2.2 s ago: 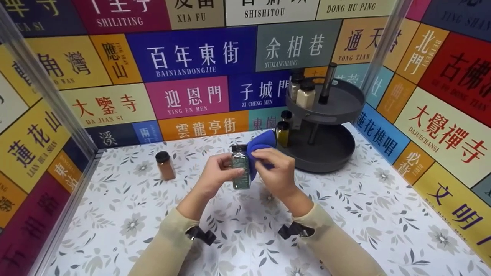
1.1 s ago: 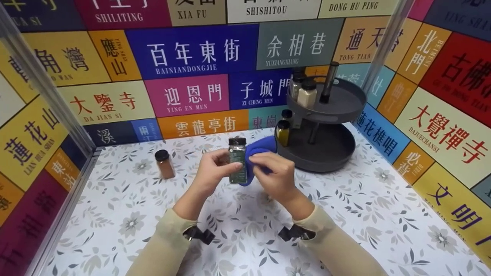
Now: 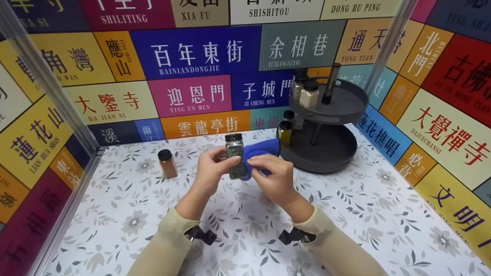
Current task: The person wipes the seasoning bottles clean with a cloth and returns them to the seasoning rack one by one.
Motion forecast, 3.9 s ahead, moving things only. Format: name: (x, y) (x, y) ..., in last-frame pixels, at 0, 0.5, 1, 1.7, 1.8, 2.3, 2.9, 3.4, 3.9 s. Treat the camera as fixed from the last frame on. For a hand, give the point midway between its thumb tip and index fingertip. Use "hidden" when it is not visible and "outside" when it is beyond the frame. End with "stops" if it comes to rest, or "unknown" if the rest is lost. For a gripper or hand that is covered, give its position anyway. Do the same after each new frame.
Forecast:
green herb seasoning bottle: (236, 156) (230, 154) (242, 161) (237, 157) (238, 160) (240, 162) (234, 156) (243, 164) (232, 155)
blue cleaning cloth: (257, 153) (250, 163) (262, 148) (252, 159) (255, 154) (259, 149) (248, 163) (261, 148) (248, 166)

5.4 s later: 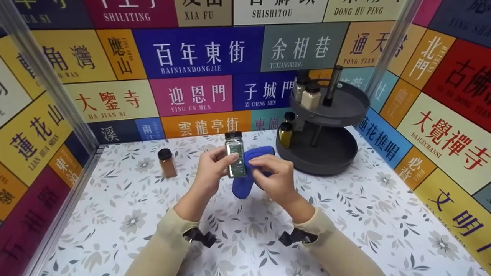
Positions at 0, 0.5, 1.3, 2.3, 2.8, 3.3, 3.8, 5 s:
green herb seasoning bottle: (236, 155) (245, 164) (235, 155) (229, 153) (241, 163) (239, 161) (232, 153) (230, 177)
blue cleaning cloth: (248, 168) (260, 157) (246, 171) (247, 164) (260, 154) (261, 153) (250, 168) (281, 155)
left hand: (243, 149) (253, 159) (242, 149) (236, 146) (249, 160) (247, 157) (239, 146) (235, 169)
right hand: (257, 161) (264, 152) (257, 163) (251, 170) (261, 159) (258, 163) (261, 161) (302, 130)

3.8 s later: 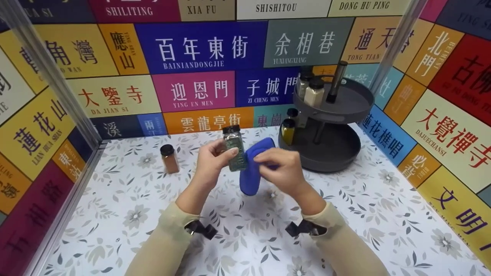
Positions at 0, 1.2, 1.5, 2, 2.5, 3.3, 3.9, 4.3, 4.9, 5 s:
green herb seasoning bottle: (235, 149) (232, 173) (236, 175) (240, 166) (251, 160) (237, 152) (248, 164) (235, 153) (245, 161) (249, 165)
blue cleaning cloth: (252, 164) (283, 152) (282, 153) (277, 155) (266, 151) (258, 151) (265, 143) (256, 151) (266, 143) (267, 141)
left hand: (242, 143) (238, 165) (238, 170) (243, 162) (254, 153) (242, 145) (252, 157) (240, 146) (249, 154) (252, 157)
right hand: (264, 158) (305, 127) (301, 128) (295, 131) (276, 142) (258, 159) (266, 151) (258, 158) (264, 154) (267, 151)

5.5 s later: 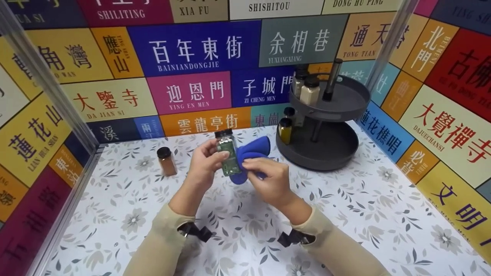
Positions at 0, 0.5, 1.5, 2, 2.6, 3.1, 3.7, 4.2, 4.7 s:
green herb seasoning bottle: (227, 153) (238, 159) (224, 152) (243, 163) (226, 153) (245, 164) (226, 153) (241, 163) (227, 153)
blue cleaning cloth: (250, 155) (257, 150) (247, 157) (261, 144) (247, 166) (261, 145) (245, 170) (256, 153) (245, 173)
left hand: (232, 145) (241, 153) (229, 145) (245, 157) (231, 147) (246, 159) (232, 147) (244, 156) (232, 147)
right hand: (251, 163) (257, 157) (250, 165) (260, 152) (251, 168) (261, 151) (249, 165) (258, 154) (248, 167)

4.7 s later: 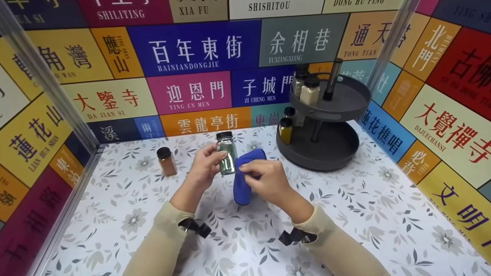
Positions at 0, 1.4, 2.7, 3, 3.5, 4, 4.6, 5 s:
green herb seasoning bottle: (226, 153) (246, 165) (237, 160) (233, 157) (243, 164) (241, 162) (238, 160) (244, 166)
blue cleaning cloth: (245, 173) (259, 151) (251, 170) (255, 184) (255, 155) (261, 184) (261, 189) (256, 159)
left hand: (231, 148) (248, 160) (242, 154) (238, 152) (246, 158) (245, 157) (243, 155) (247, 159)
right hand: (247, 168) (260, 151) (257, 162) (256, 169) (259, 155) (261, 160) (261, 171) (262, 150)

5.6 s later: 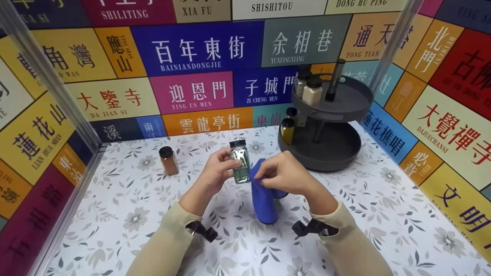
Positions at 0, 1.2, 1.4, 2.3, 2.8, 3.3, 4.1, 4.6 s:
green herb seasoning bottle: (240, 162) (223, 152) (217, 155) (209, 163) (210, 162) (222, 152) (233, 158) (238, 161)
blue cleaning cloth: (264, 192) (251, 190) (263, 173) (270, 171) (268, 163) (257, 155) (252, 191) (252, 175)
left hand: (243, 156) (227, 150) (221, 152) (212, 157) (215, 159) (227, 151) (238, 154) (243, 158)
right hand: (263, 176) (267, 157) (273, 150) (283, 142) (284, 137) (277, 137) (254, 162) (257, 154)

